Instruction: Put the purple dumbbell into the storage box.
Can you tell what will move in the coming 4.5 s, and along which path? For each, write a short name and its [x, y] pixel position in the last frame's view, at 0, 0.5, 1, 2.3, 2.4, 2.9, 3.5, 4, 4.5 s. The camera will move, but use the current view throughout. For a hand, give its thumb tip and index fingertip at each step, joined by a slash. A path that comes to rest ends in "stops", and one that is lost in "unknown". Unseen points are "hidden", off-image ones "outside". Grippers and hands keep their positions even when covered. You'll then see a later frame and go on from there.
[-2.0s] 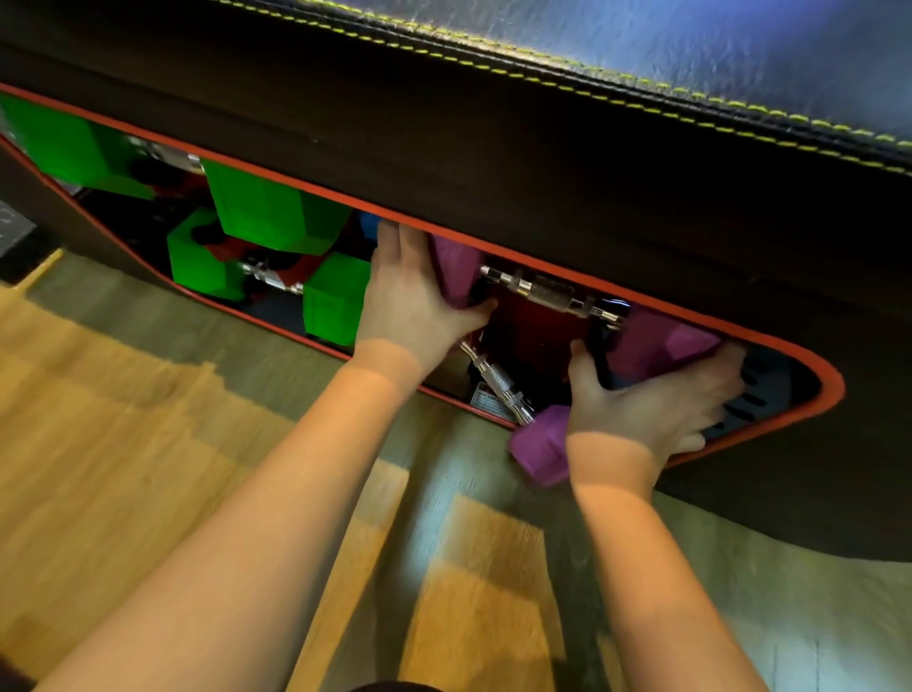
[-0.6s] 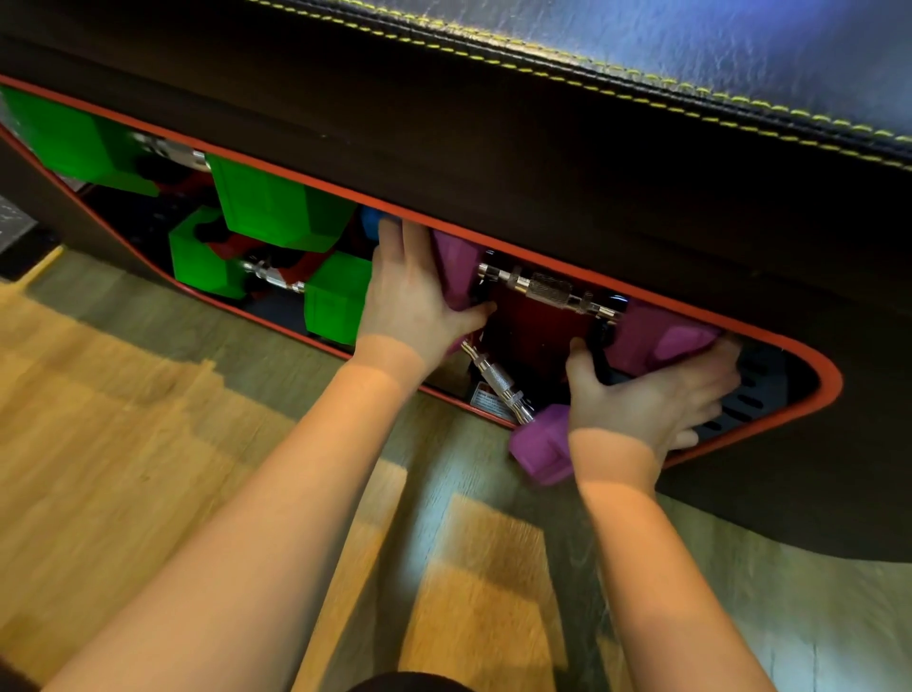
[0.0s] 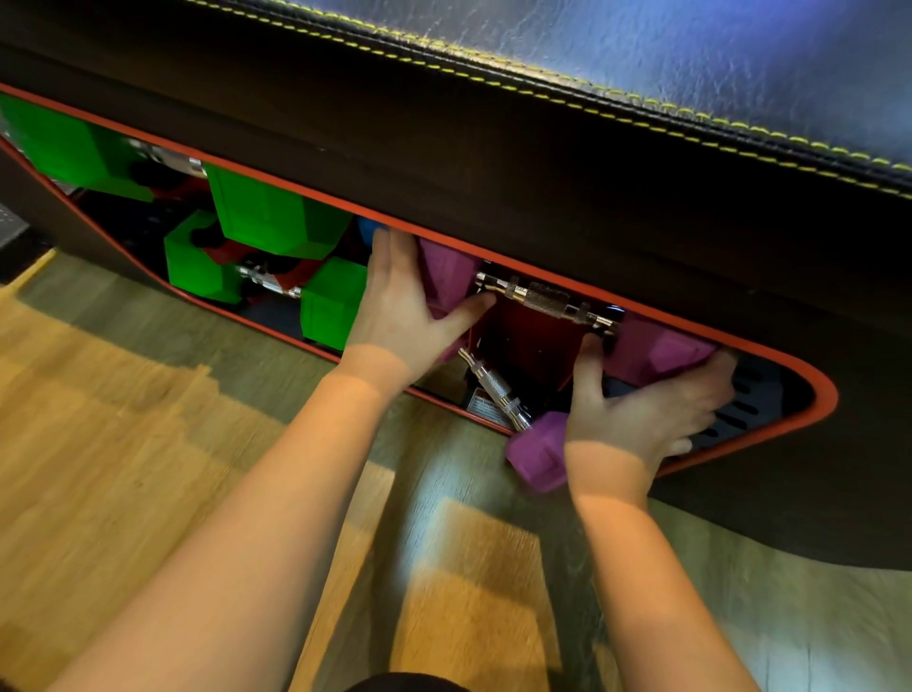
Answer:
purple hex dumbbell: [493, 388] [493, 388] [494, 386] [512, 369] stops
left hand: [493, 294]/[427, 222] [463, 323]/[373, 234] [453, 362]/[431, 301] [475, 381]/[436, 305] [475, 381]/[441, 310] [476, 382]/[437, 305] [477, 381]/[441, 305] [482, 387]/[435, 302] [471, 421]/[428, 377]
right hand: [584, 338]/[711, 345] [572, 389]/[699, 388] [509, 447]/[580, 438] [538, 405]/[627, 386] [539, 405]/[633, 389] [538, 406]/[625, 390] [536, 408]/[626, 393] [536, 411]/[628, 390] [586, 478]/[624, 445]

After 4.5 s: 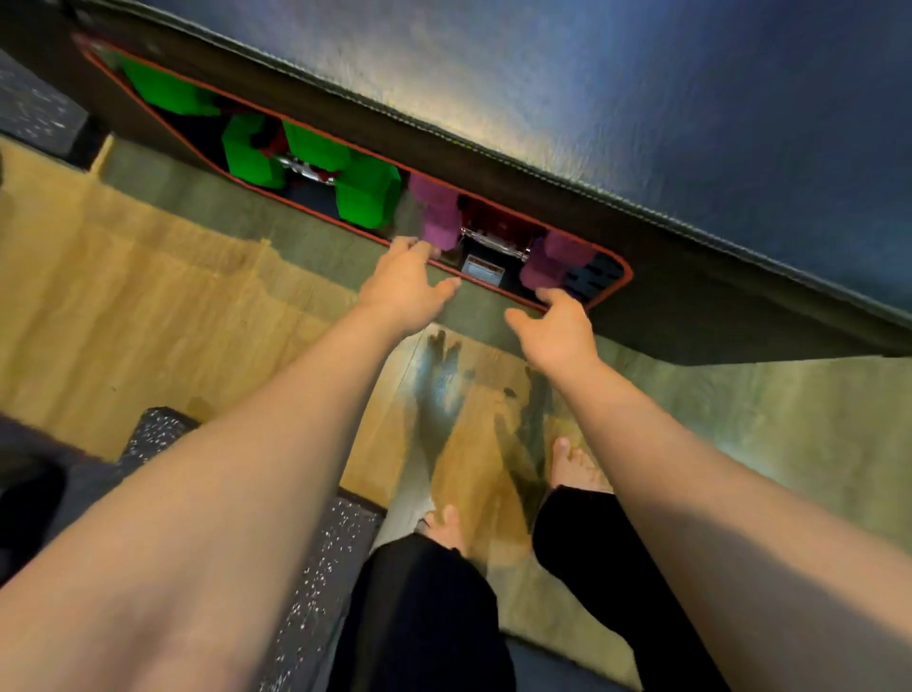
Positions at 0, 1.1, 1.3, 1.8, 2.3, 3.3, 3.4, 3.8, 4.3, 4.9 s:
purple hex dumbbell: [500, 225] [500, 225] [500, 225] [500, 225] [504, 218] [510, 204] [510, 204] [508, 206] [504, 206] [502, 218]

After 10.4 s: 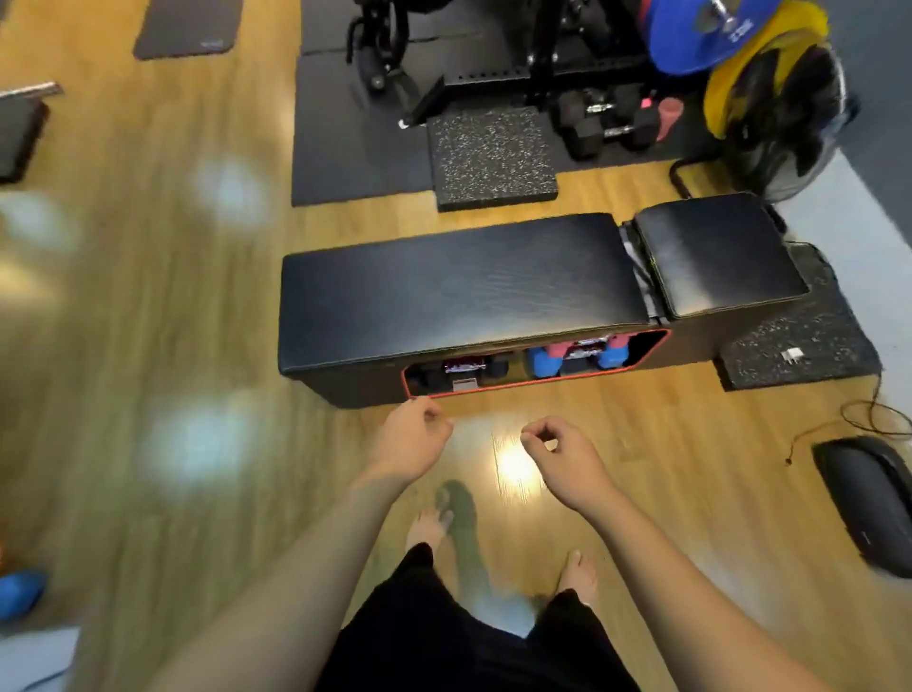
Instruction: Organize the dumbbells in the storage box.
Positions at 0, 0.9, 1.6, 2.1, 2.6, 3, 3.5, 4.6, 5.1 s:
left hand: [450, 421]/[443, 417] [450, 368]/[409, 359] [452, 362]/[420, 350] [452, 362]/[418, 357] [449, 362]/[411, 355] [449, 359]/[411, 351] [453, 361]/[410, 353] [452, 381]/[427, 366] [454, 382]/[423, 366]
right hand: [525, 438]/[523, 444] [482, 364]/[517, 342] [478, 356]/[516, 342] [477, 356]/[514, 341] [477, 358]/[511, 340] [478, 357]/[514, 340] [475, 358]/[514, 341] [478, 377]/[498, 354] [477, 378]/[501, 356]

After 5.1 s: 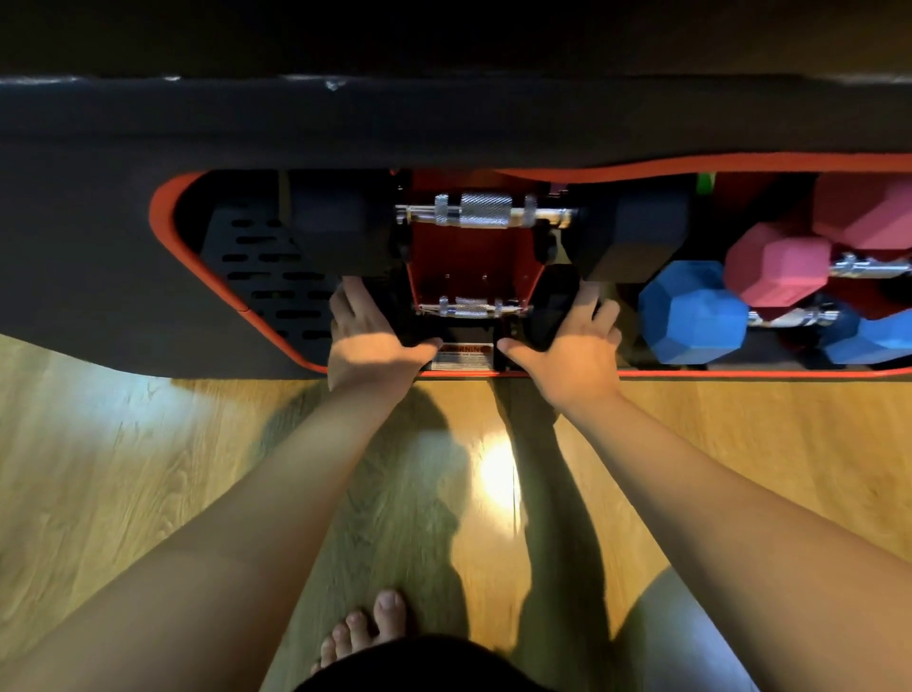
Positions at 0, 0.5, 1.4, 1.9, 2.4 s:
left hand: [437, 339]/[358, 279] [628, 393]/[562, 402] outside/[851, 270] outside/[840, 298] [830, 300]/[753, 298]
right hand: [505, 336]/[581, 285] [789, 314]/[799, 341] outside outside [889, 293]/outside

